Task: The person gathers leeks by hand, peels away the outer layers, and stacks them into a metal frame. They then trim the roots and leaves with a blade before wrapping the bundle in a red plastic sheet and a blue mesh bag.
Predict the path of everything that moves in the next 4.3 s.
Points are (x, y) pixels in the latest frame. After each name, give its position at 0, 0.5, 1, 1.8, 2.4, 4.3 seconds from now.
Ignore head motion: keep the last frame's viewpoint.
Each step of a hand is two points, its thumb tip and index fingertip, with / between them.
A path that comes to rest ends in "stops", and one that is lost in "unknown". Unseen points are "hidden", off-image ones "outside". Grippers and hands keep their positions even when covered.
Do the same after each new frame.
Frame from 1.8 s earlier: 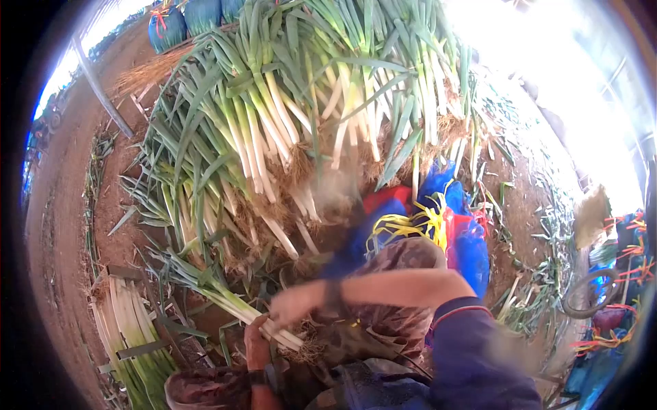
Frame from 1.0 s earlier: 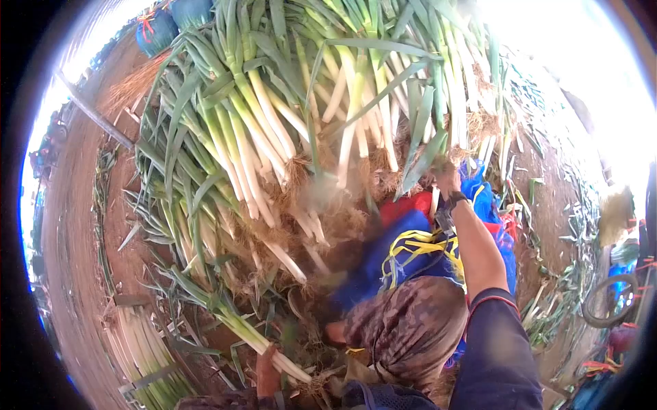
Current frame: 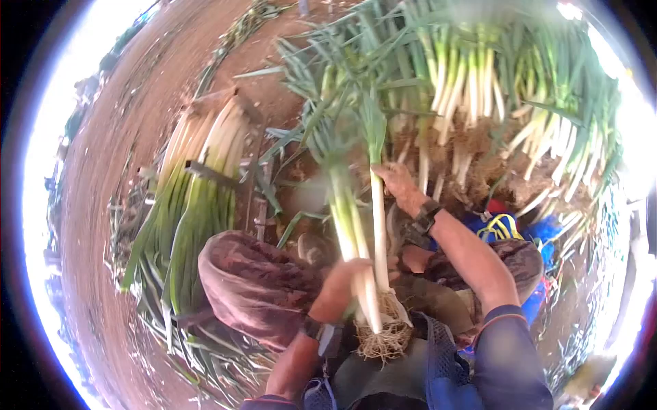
bunch of leeks: (347, 210) (321, 222) (308, 267) (381, 126) (434, 168) hidden
left hand: (367, 262)/(381, 251) (333, 270)/(341, 264) (246, 302)/(277, 286) (263, 321)/(211, 258) (340, 290)/(327, 246) unknown
right hand: (373, 163)/(372, 174) (349, 221)/(316, 203) (309, 265)/(292, 246) outside (526, 64)/(469, 11) unknown

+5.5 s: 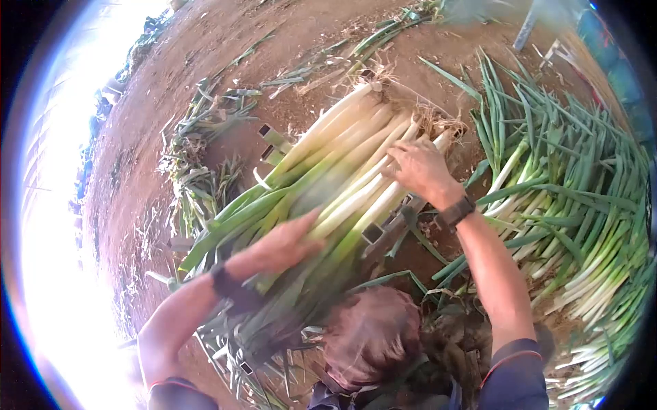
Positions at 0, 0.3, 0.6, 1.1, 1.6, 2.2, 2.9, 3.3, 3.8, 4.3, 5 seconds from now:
bunch of leeks: (349, 200) (358, 192) (352, 185) (353, 176) stops
bunch of leeks: hidden hidden hidden hidden (603, 254) (588, 257) (455, 269) (456, 270) (480, 281) (473, 302) (441, 272)
left hand: (323, 240)/(316, 203) (325, 247)/(324, 219) (317, 240)/(314, 213) (308, 245)/(315, 220) (312, 332)/(326, 311) (429, 390)/(441, 373) (458, 305)/(456, 300) (454, 306)/(449, 302) (466, 312)/(465, 309) (472, 340)/(475, 331) (460, 312)/(454, 310)
right hand: (381, 168)/(390, 150) (386, 160)/(390, 144) (389, 176)/(393, 155) (518, 253)/(520, 249) (586, 273)/(600, 260) (569, 265)/(572, 267) (500, 304)/(501, 303) (572, 269)/(581, 267) (539, 273)/(527, 280) (470, 307)/(469, 297) (496, 227)/(500, 229)

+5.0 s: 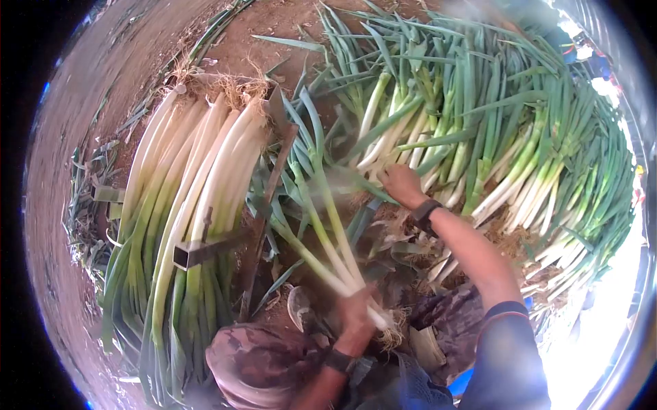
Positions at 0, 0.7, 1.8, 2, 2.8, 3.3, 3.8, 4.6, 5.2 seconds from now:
bunch of leeks: (326, 251) (322, 251) (348, 350) (364, 371) outside hidden hidden (156, 186) (153, 172)
left hand: (374, 283)/(367, 283) (365, 287)/(361, 287) (366, 390)/(372, 388) outside/(376, 406) outside unknown
right hand: (378, 173)/(386, 173) (412, 169)/(415, 176) (402, 363)/(397, 339) (357, 396)/(332, 408) unknown

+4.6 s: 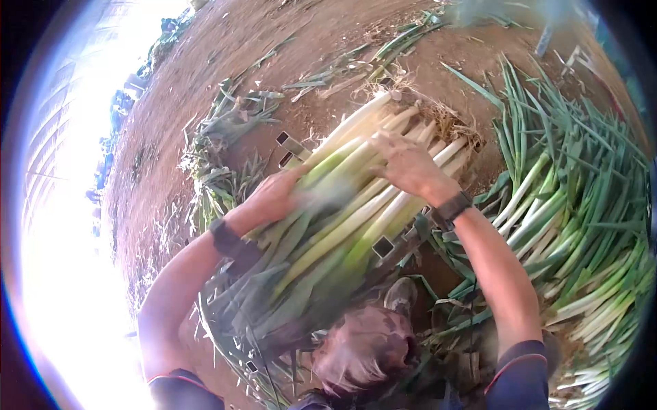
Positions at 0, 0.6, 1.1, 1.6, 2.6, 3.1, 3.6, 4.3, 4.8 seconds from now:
bunch of leeks: (344, 164) (340, 149) (340, 149) (340, 149) (340, 149) (340, 149) hidden hidden hidden
bunch of leeks: (526, 190) (526, 190) (524, 187) (524, 197) (522, 213) (467, 341) outside outside outside
left hand: (312, 197)/(308, 164) (297, 187)/(302, 165) (296, 186)/(299, 168) (297, 185)/(302, 167) (297, 186)/(298, 164) (296, 358)/(307, 320) outside outside outside
right hand: (371, 165)/(375, 134) (479, 212)/(483, 203) (501, 207)/(528, 209) (505, 226)/(518, 226) (514, 238)/(511, 237) (441, 357)/(443, 352) outside unknown

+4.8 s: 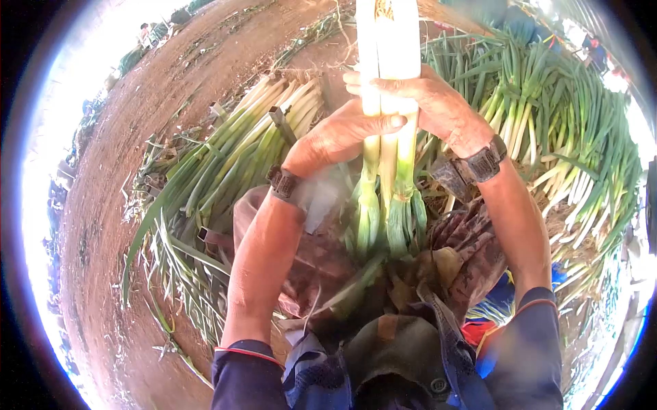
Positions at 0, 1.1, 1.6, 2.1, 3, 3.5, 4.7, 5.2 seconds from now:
bunch of leeks: (388, 138) (399, 141) (371, 99) hidden (259, 114) (257, 125) (272, 115) (272, 115)
bunch of leeks: hidden hidden hidden hidden hidden (352, 73) (391, 99) (395, 105)
left hand: (404, 124)/(410, 105) (371, 140)/(392, 132) (413, 128)/(350, 67) unknown
right hand: (376, 83)/(357, 67) (388, 57)/(358, 41) outside unknown

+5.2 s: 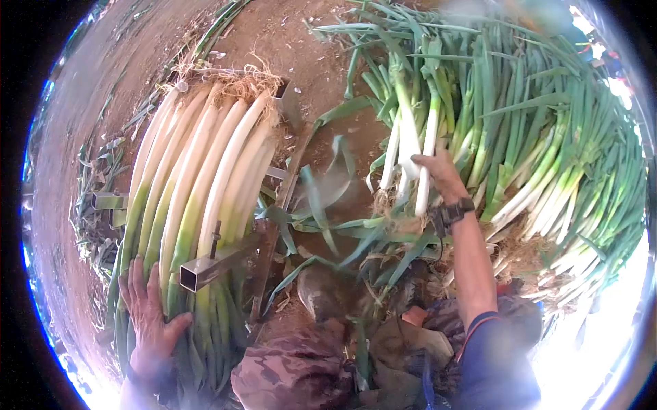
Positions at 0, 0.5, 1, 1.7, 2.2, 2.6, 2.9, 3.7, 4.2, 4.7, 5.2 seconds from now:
bunch of leeks: (416, 138) (361, 235) (346, 252) (366, 214) (360, 212) stops
single leek: hidden hidden hidden hidden hidden hidden hidden hidden (593, 254) (599, 221) (589, 225)
left hand: (193, 314)/(151, 263) (185, 311)/(151, 266) (185, 310)/(149, 263) (184, 310)/(149, 265) (171, 306)/(145, 262) outside/(179, 392) outside (553, 374)/(558, 363) (553, 324)/(551, 317) (565, 304)/(565, 298) (563, 317)/(565, 312)
right hand: (412, 154)/(418, 148) (351, 278)/(350, 263) (334, 306)/(337, 290) (362, 240)/(363, 241) (403, 244)/(404, 229) unknown

